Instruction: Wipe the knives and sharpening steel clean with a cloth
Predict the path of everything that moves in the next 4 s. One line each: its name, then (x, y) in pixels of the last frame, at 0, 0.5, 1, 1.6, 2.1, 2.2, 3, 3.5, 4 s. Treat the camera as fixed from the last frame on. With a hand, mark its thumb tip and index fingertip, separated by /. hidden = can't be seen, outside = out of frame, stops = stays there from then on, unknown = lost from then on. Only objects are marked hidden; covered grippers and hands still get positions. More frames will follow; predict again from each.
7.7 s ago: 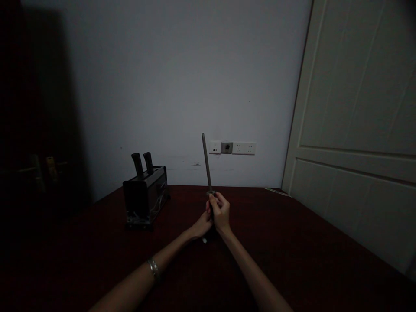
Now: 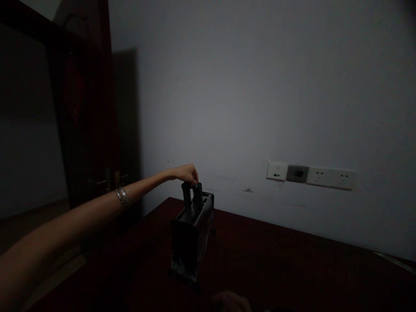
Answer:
black cloth with white edge: hidden hidden outside outside outside outside (286, 304) (291, 311) outside
left hand: (197, 185)/(197, 187) (204, 180)/(194, 186) (210, 147)/(205, 155) (298, 306)/(284, 293) outside outside (293, 305)/(284, 295) (295, 307)/(284, 292) (292, 310)/(281, 279)

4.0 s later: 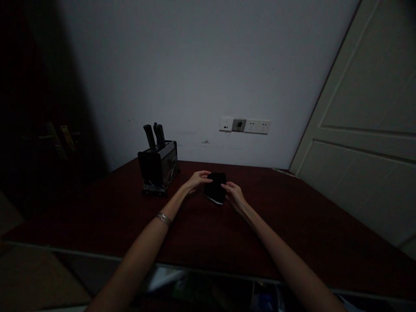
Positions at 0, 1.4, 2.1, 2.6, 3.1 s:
black cloth with white edge: (215, 188) (215, 187) (231, 191) (324, 231) (349, 246)
left hand: (214, 182)/(213, 175) (203, 180)/(202, 177) (217, 183)/(216, 180) (294, 223)/(300, 223) (332, 245)/(339, 240)
right hand: (222, 185)/(223, 185) (230, 180)/(231, 182) (243, 178)/(242, 180) (320, 209)/(318, 210) (349, 228)/(344, 222)

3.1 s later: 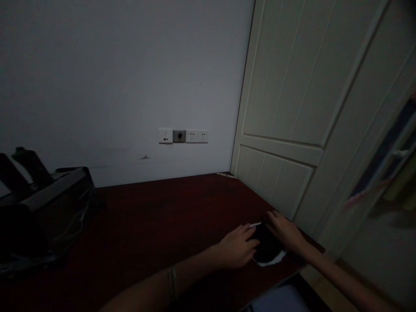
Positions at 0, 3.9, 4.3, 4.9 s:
sharpening steel with black handle: (23, 158) (226, 155) stops
black knife block with knives: (44, 218) (231, 188) (231, 189) (231, 191)
right hand: (267, 224)/(264, 219) (239, 171)/(235, 169) (240, 172)/(235, 170) (203, 174)/(200, 169)

